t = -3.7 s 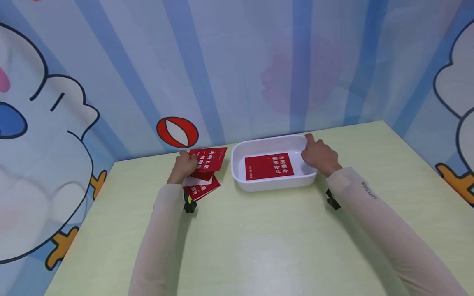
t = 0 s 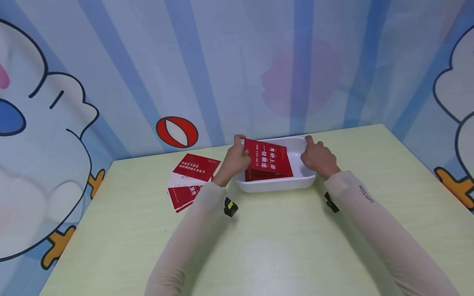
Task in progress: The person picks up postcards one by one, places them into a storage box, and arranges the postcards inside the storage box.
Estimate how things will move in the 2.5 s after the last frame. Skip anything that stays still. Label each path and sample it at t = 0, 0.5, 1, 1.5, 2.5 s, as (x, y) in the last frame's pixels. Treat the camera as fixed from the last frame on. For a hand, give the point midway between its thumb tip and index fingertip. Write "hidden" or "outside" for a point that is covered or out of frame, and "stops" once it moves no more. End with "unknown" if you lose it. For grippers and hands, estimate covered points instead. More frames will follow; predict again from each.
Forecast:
red postcard with large characters: (265, 157) (268, 162) (269, 164) stops
left hand: (246, 145) (249, 149) (247, 153) (250, 158) (250, 161)

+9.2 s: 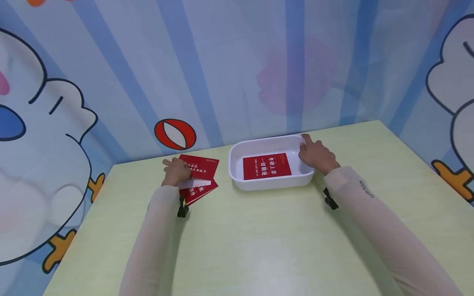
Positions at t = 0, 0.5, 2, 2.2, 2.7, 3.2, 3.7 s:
red postcard with two lines of small text: (197, 167) (197, 165) (209, 149) (214, 148) (229, 148) (238, 146) (247, 144)
left hand: (187, 166) (186, 164) (196, 144) (199, 143) (209, 140) (219, 139) (226, 139)

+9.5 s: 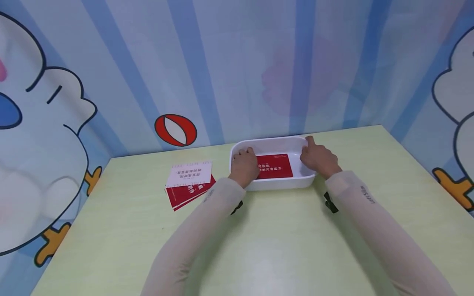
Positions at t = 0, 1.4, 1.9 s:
left hand: (251, 159) (234, 146) (225, 146)

